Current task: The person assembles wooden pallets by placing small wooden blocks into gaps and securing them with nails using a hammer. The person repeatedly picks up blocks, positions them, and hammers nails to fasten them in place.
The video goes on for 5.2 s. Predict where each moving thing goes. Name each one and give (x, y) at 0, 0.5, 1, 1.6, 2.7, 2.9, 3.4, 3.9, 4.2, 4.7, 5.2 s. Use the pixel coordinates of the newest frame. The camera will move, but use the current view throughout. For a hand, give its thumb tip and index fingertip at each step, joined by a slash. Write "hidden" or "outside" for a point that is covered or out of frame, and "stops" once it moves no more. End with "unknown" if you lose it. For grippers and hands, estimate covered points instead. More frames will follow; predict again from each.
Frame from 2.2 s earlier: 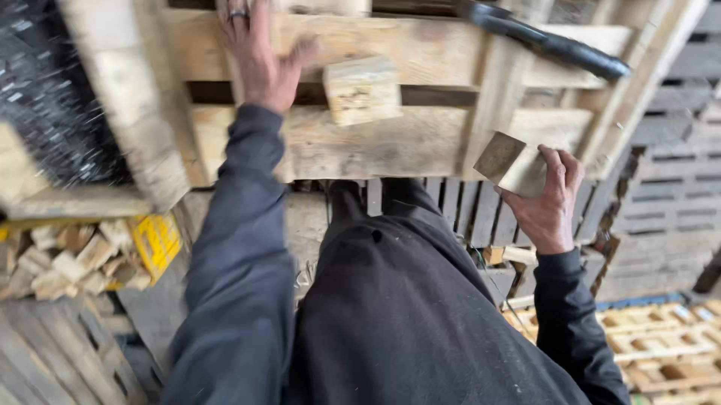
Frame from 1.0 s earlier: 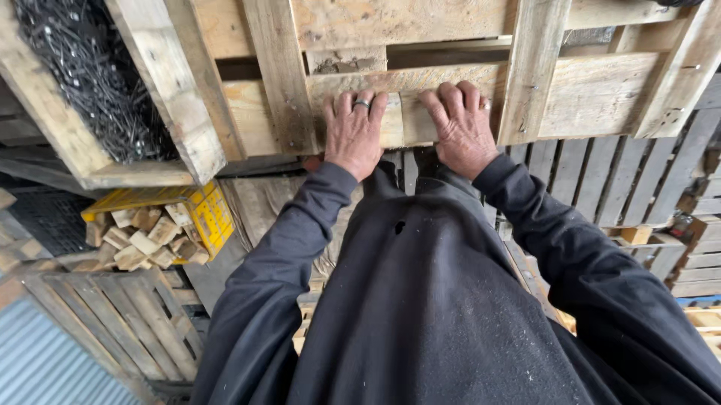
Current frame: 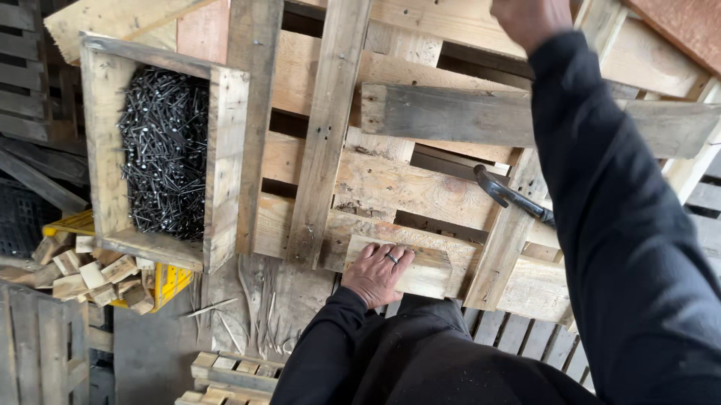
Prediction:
pale wooden block with nail holes: (372, 260) (373, 256) (342, 249) (341, 245) (341, 247) (341, 250) (339, 254) (337, 258) stops
pale wooden block: (425, 273) (425, 273) (425, 273) (425, 273) (425, 273) (425, 273) (425, 273) (425, 273) (425, 273) (405, 280) (452, 302)
brownish wooden block: hidden (507, 244) (477, 296) (455, 250) (457, 282) (457, 279) (452, 279) (443, 287) (441, 285) (552, 304) (558, 313)
left hand: (400, 296)/(406, 252) (405, 289)/(414, 241) (375, 280)/(380, 231) (381, 272)/(381, 222) (378, 271)/(382, 224) (378, 273)/(385, 227) (376, 279)/(385, 227) (367, 280)/(377, 235) (374, 286)/(383, 230) (410, 287)/(410, 240) (451, 327)/(469, 260)
right hand: (499, 6)/(503, 12) (492, 253)/(532, 244) (481, 312)/(495, 284) (444, 264)/(456, 211) (467, 293)/(473, 266) (459, 290)/(471, 258) (457, 291)/(466, 257) (454, 292)/(454, 260) (449, 292)/(446, 255) (573, 325)/(581, 299) (547, 324)/(590, 295)

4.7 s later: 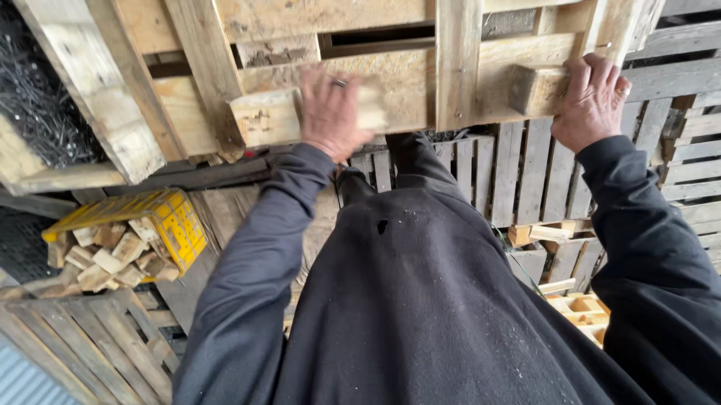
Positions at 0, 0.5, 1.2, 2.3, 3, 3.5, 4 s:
pale wooden block with nail holes: (266, 117) (266, 117) (273, 112) (266, 118) (253, 127) stops
pale wooden block: (351, 109) (411, 112) (408, 108) (406, 101) stops
brownish wooden block: (545, 90) (550, 90) (557, 80) stops
long weathered wooden plank: hidden hidden hidden outside (416, 53) (316, 128) (353, 199)
left hand: (378, 135)/(357, 77) (433, 158)/(426, 65) (271, 121)/(281, 83) (300, 80)/(288, 71) (306, 27)/(301, 8) (246, 38)/(275, 9) unknown
right hand: (576, 109)/(579, 70) (545, 118)/(585, 48) (426, 120)/(396, 83) outside (545, 156)/(570, 160) (390, 292)/(377, 296) (431, 296)/(435, 304)

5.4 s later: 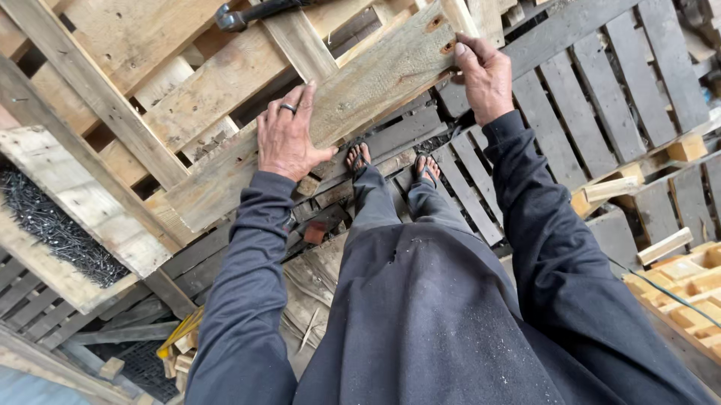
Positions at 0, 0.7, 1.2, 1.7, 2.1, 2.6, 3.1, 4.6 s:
long weathered wooden plank: (327, 116) (302, 131) (293, 137) (295, 139) (297, 140) (316, 103) stops
left hand: (333, 156)/(308, 83) (421, 108)/(383, 26) (409, 100)/(385, 31) (413, 103)/(391, 30) (417, 106)/(386, 25) (380, 134)/(365, 115) (99, 255)/(89, 254) (51, 213)/(78, 194)
right hand: (459, 47)/(454, 36) (427, 88)/(418, 30) (415, 98)/(410, 36) (420, 93)/(411, 37) (420, 92)/(414, 32) (418, 147)/(418, 143) (153, 213)/(147, 214) (68, 216)/(65, 218)

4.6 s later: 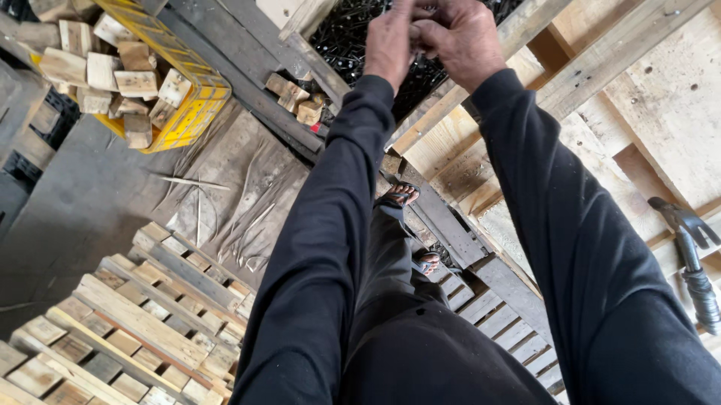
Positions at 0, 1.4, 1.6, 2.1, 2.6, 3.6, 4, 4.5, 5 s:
claw hammer with black grip: (692, 261) (692, 261) (692, 261) (692, 261) (692, 261) (653, 251) outside outside outside
handful of dark nails: (418, 32) (403, 46) (407, 51) (457, 105) (623, 287) (582, 311) (569, 286) (587, 334) (593, 345)
left hand: outside/(428, 12) (380, 10)/outside (377, 14)/(405, 18) (452, 53)/(473, 61) (624, 269)/(611, 277) (591, 315)/(589, 309) (580, 293)/(575, 288) (593, 346)/(591, 343) (597, 360)/(601, 356)
right hand: (415, 24)/(410, 18) (414, 15)/(416, 16) (416, 13)/(414, 7) (560, 117)/(559, 99) (645, 299)/(644, 289) (635, 281)/(651, 277) outside outside outside

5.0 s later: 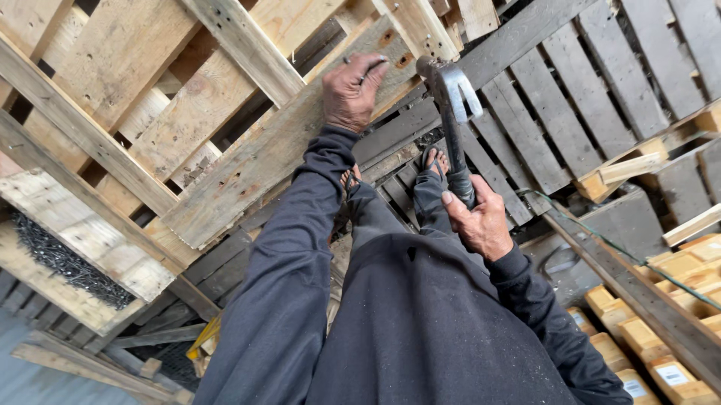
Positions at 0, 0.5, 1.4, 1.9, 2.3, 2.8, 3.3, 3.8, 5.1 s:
claw hammer with black grip: (454, 141) (442, 127) (571, 194) (692, 256) (458, 122) (427, 132) (454, 119) (454, 99) (403, 44)
handful of dark nails: (363, 77) (348, 69) (322, 55) (329, 56) (328, 58) (333, 56) (330, 48) hidden hidden
left hand: (386, 67)/(384, 60) (398, 66)/(405, 53) (330, 39)/(331, 38) (336, 50)/(329, 48) (333, 52)/(324, 47) (337, 53)/(330, 49) (335, 47)/(326, 34) (400, 72)/(380, 55) (396, 72)/(381, 58)
right hand: (444, 197)/(450, 188) (453, 179)/(456, 180) outside outside (474, 153)/(474, 169) (451, 148)/(458, 164) (452, 150)/(462, 151) (465, 123)/(476, 138) (411, 38)/(442, 61)

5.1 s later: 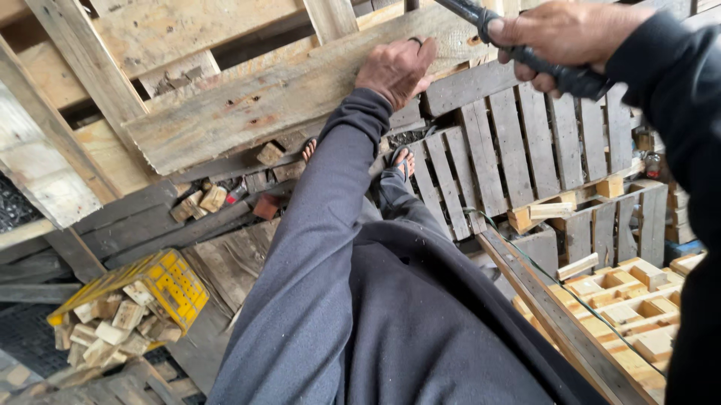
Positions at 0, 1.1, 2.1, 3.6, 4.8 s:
claw hammer with black grip: (496, 32) (463, 119) (469, 120) (493, 99) (503, 86)
handful of dark nails: hidden (392, 86) (395, 22) (357, 1) outside
left hand: (428, 65)/(422, 46) (395, 46)/(398, 47) (423, 28)/(420, 24) outside outside
right hand: (497, 30)/(508, 64) (452, 156)/(451, 167) (456, 159)/(457, 167) (496, 127)/(492, 141) (485, 124)/(482, 137)

